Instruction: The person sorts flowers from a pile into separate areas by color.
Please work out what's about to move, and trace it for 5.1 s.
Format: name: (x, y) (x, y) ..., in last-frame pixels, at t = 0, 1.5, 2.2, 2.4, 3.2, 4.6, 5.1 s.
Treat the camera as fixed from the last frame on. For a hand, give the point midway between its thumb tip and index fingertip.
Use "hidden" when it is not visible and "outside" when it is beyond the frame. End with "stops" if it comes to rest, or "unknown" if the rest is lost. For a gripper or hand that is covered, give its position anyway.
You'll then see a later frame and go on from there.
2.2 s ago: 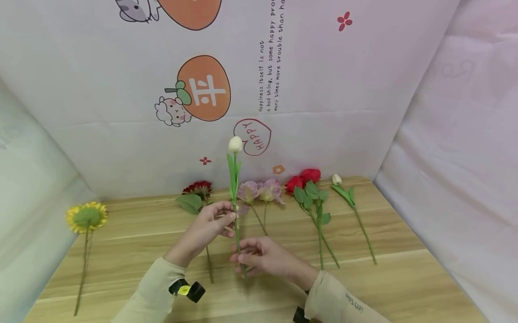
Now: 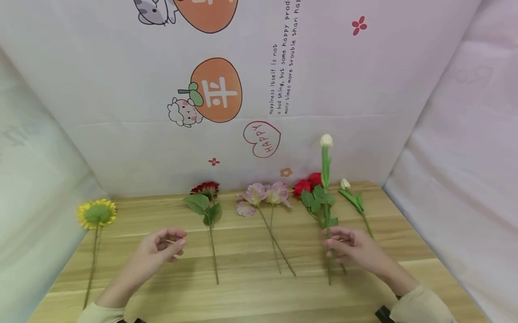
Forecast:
white tulip with green stem: (327, 206) (359, 218) (364, 218) (362, 219) (364, 222) (358, 221) (359, 221)
left hand: (192, 239) (146, 267) (137, 270) (135, 272) (129, 267) (98, 245) (104, 242)
right hand: (331, 238) (373, 240) (379, 237) (376, 238) (374, 240) (364, 227) (359, 229)

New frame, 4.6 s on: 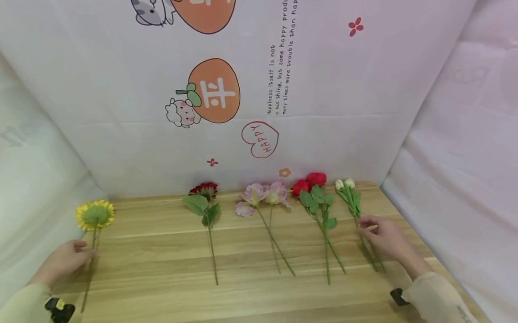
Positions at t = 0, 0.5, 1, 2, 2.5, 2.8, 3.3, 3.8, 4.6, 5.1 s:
yellow sunflower: (93, 242) (95, 242) (95, 236) (129, 205) (153, 202) (164, 204) (173, 212) (182, 219) (196, 229) (196, 229)
left hand: (96, 247) (102, 243) (100, 238) (138, 211) (164, 205) (175, 207) (183, 212) (188, 219) (198, 229) (201, 230)
right hand: (362, 227) (357, 229) (357, 227) (305, 226) (253, 243) (222, 254) (209, 262) (211, 264) (221, 264) (211, 268)

